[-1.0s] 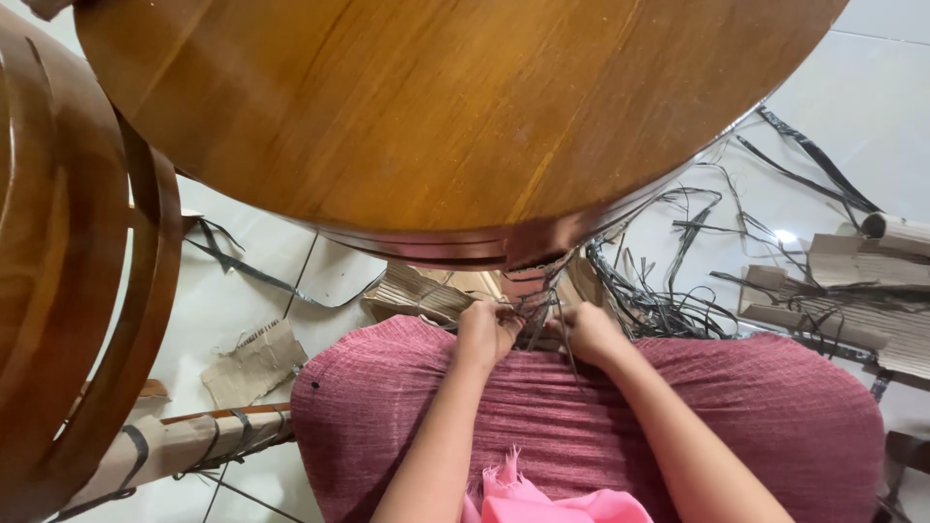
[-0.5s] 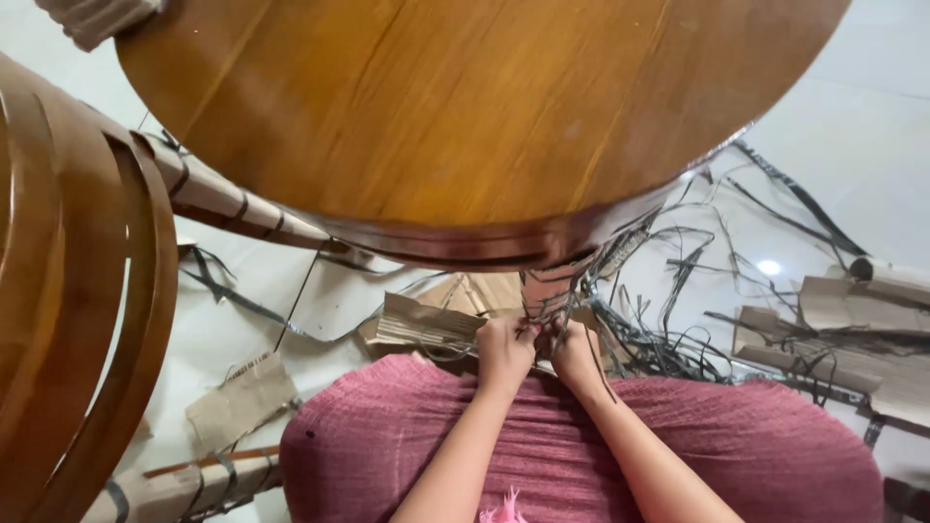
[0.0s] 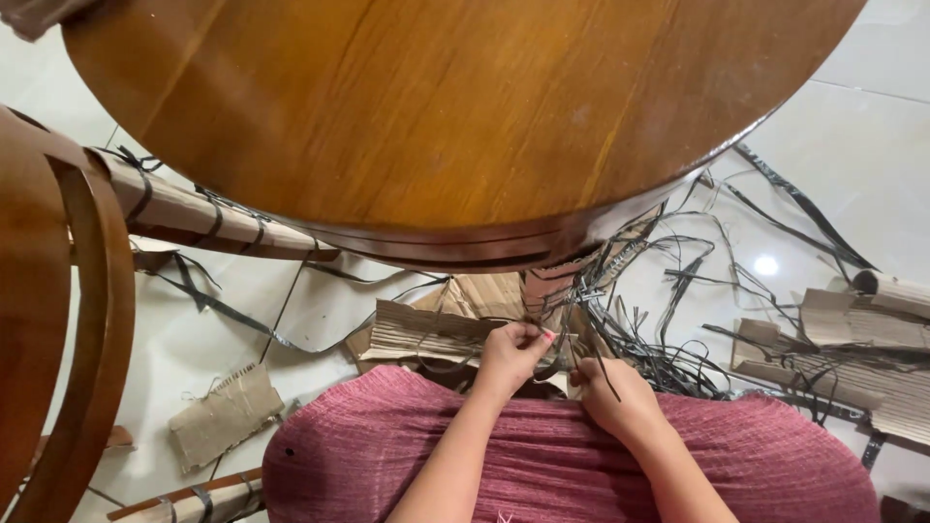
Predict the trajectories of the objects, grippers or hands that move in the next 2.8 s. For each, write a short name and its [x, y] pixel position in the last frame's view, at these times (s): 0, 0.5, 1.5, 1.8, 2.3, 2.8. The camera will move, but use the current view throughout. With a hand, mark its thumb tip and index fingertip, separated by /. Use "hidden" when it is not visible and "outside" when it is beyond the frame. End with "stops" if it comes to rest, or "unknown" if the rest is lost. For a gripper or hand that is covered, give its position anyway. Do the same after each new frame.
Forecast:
left hand: [554, 340]/[549, 341] [557, 398]/[558, 402] [531, 406]/[521, 405] [545, 392]/[528, 396] [510, 308]/[506, 274] [525, 310]/[531, 310]
right hand: [581, 386]/[577, 393] [593, 390]/[601, 398] [565, 341]/[574, 329] [548, 349]/[568, 350] [587, 305]/[584, 303] [579, 311]/[580, 317]

